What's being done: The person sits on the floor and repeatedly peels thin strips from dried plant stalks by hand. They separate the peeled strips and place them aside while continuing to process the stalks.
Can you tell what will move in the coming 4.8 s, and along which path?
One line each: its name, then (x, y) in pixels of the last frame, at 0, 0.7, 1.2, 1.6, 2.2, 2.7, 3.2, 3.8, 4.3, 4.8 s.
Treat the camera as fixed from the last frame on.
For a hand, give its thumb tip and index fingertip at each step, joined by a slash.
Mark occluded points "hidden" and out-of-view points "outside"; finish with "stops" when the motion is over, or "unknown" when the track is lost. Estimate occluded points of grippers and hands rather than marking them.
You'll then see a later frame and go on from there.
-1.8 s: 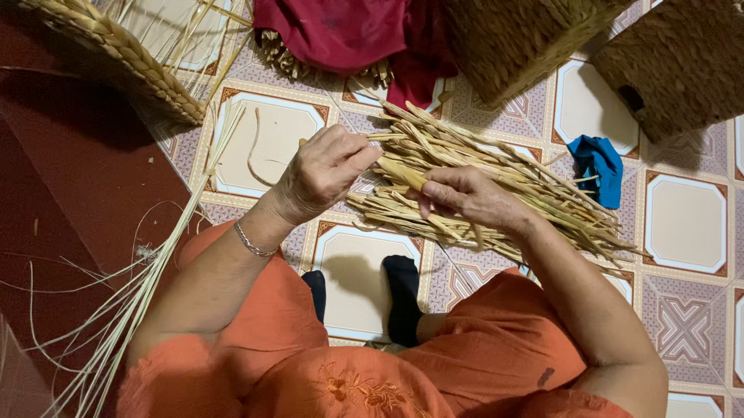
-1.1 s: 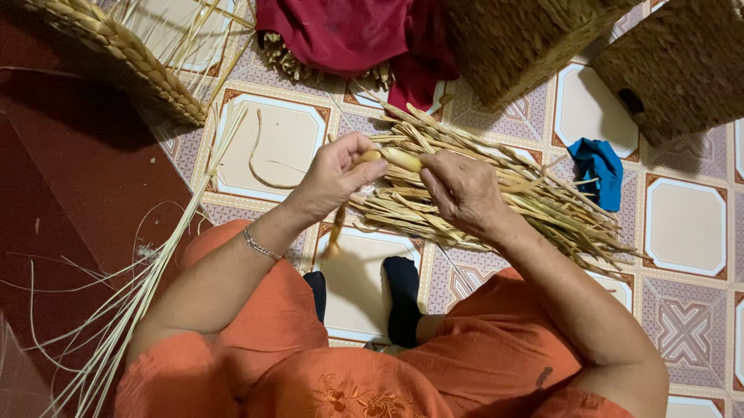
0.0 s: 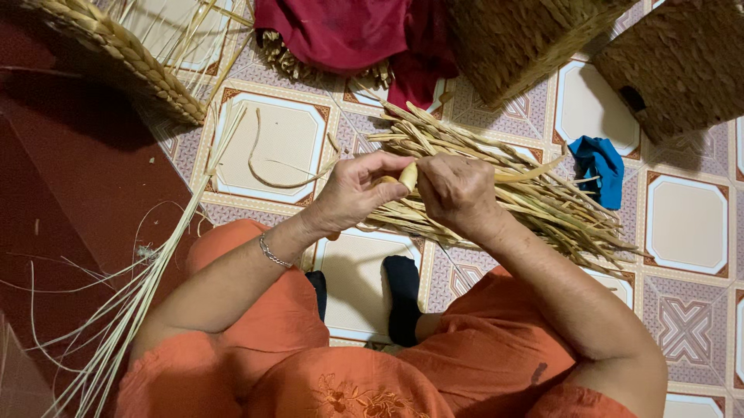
long dried yellow stalk: (416, 174) (408, 146) (411, 112) (402, 107) (444, 85) (449, 82) (473, 86) (519, 109) (537, 151) (543, 184)
left hand: (403, 191)/(414, 165) (394, 158)/(396, 152) (392, 175)/(397, 164) (391, 197)/(407, 193) (412, 151)/(422, 140) (421, 128)/(429, 147) (425, 145)/(430, 163) (432, 176)/(432, 193) (434, 201)/(435, 220) (422, 217)/(415, 234)
right hand: (418, 169)/(423, 170) (414, 152)/(420, 143) (470, 103)/(443, 101) (435, 129)/(441, 103) (431, 120)/(421, 112) (440, 87)/(422, 104) (483, 61)/(465, 76) (572, 61)/(551, 71) (629, 103)/(609, 105) (665, 148)/(649, 146)

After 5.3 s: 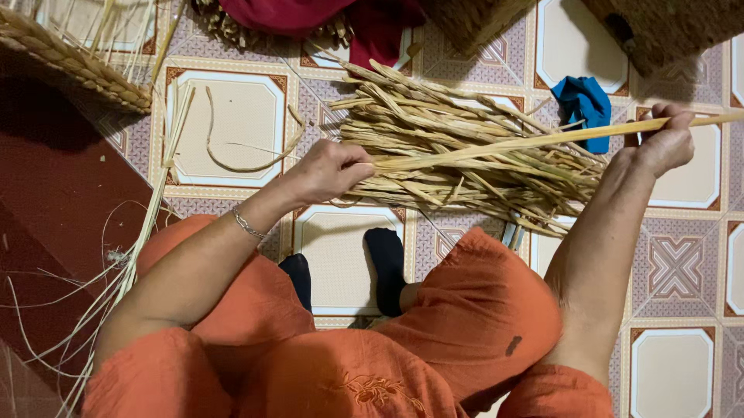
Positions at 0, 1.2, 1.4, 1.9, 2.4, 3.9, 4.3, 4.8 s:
long dried yellow stalk: (535, 142) (490, 165) (489, 163) hidden hidden hidden hidden hidden
left hand: (373, 170)/(364, 176) (357, 155)/(360, 146) (355, 153)/(359, 154) (358, 156)/(354, 133) (352, 166)/(348, 158) (354, 170)/(353, 168) (359, 147)/(362, 135) (366, 140)/(367, 134)
right hand: (690, 112)/(672, 112) (442, 173)/(462, 111) (418, 169)/(431, 106) (439, 142)/(438, 131) (422, 163)/(427, 156) (412, 157)/(412, 151) (410, 160)/(410, 158) (404, 159)/(402, 160)

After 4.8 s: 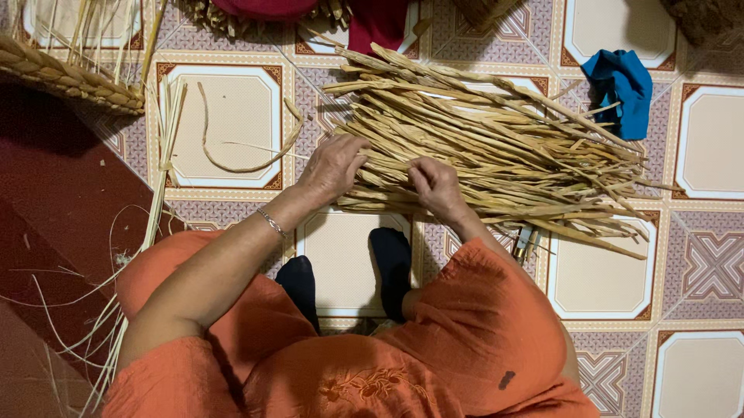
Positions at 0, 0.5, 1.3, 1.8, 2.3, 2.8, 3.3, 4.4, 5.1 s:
left hand: (365, 158)/(365, 151) (373, 160)/(369, 168) (362, 185)/(365, 169) (362, 182)/(362, 173) (363, 182)/(363, 172) (365, 181)/(366, 176) (368, 162)/(373, 133) (359, 181)/(365, 151) (363, 141)/(365, 129)
right hand: (411, 170)/(409, 170) (412, 173)/(408, 177) (410, 176)/(416, 154) (424, 161)/(428, 162) (447, 142)/(451, 132) (443, 151)/(450, 146) (445, 155)/(447, 167) (456, 127)/(456, 126) (429, 158)/(423, 154)

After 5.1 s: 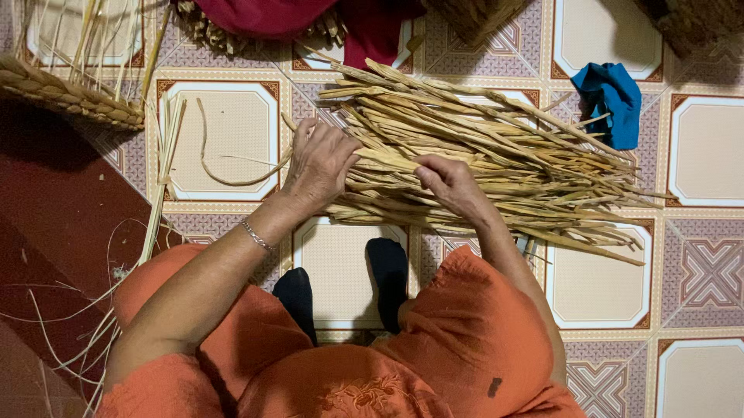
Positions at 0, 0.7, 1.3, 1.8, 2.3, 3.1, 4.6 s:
wide flat dried stalk: (405, 166) (401, 170) (396, 181) (396, 171) (393, 175) (388, 193) (414, 174)
left hand: (355, 157)/(356, 145) (355, 163)/(349, 170) (363, 166)/(362, 153) (369, 170)/(368, 181) (372, 175)/(368, 173) (386, 201)/(383, 191) (375, 176)/(382, 147)
right hand: (420, 172)/(415, 168) (418, 171)/(414, 179) (406, 186)/(400, 197) (406, 169)/(404, 170) (403, 182)/(396, 185) (385, 195)/(382, 192) (428, 186)/(425, 179)

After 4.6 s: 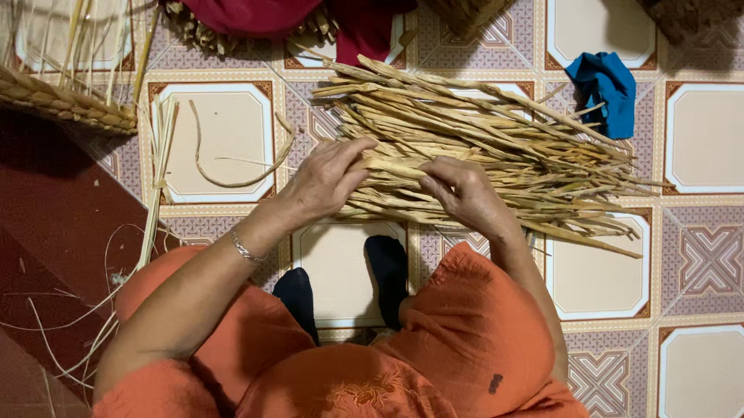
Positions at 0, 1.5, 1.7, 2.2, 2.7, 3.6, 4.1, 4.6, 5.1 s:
pile of dried stalks: (477, 151) (477, 151) (477, 151) (477, 151) (477, 151) (477, 151) (464, 149) (461, 154) (461, 155)
wide flat dried stalk: (407, 170) (385, 179) (389, 177) (387, 186) (385, 186) (425, 187) hidden hidden hidden
left hand: (368, 172)/(374, 143) (361, 178)/(362, 163) (372, 179)/(369, 171) (383, 201)/(386, 176) (384, 190)/(381, 184) (362, 200)/(372, 191) (343, 191)/(359, 178) (337, 201)/(379, 188) (347, 209)/(377, 192)
right hand: (421, 181)/(417, 174) (392, 186)/(384, 185) (398, 177)/(395, 176) (390, 181)/(388, 180) (391, 180)/(389, 187) (491, 182)/(488, 167) (403, 185)/(407, 168) (418, 173)/(420, 159) (423, 170)/(429, 165)

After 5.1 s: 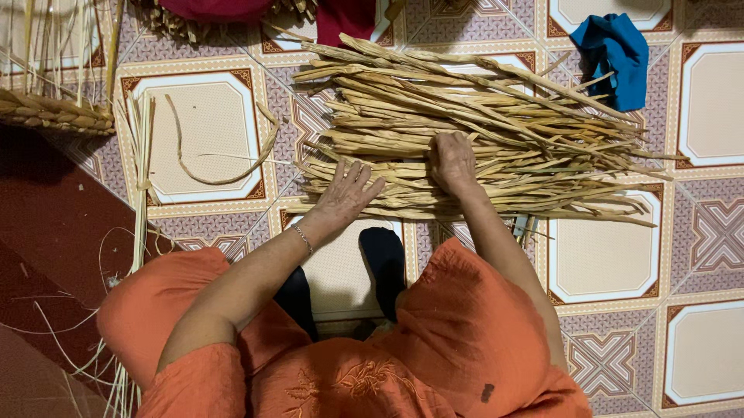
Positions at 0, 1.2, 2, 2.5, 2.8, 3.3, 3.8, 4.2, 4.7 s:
broad pale dried stalk: hidden hidden (405, 144) (404, 144) (402, 141) (402, 139) (392, 166) (369, 196) (376, 202)
left hand: (351, 196)/(381, 177) (360, 205)/(382, 185) (363, 212)/(383, 184) (376, 150)/(376, 131) (368, 138)/(359, 146) (369, 139)/(365, 143) (329, 179)/(333, 170) (311, 206)/(327, 188) (293, 213)/(305, 200)
right hand: (430, 150)/(436, 145) (413, 166)/(414, 164) (431, 146)/(432, 147) (424, 144)/(423, 145) (417, 151)/(414, 141) (420, 140)/(414, 149) (440, 155)/(437, 166) (400, 211)/(387, 179) (429, 190)/(425, 204)

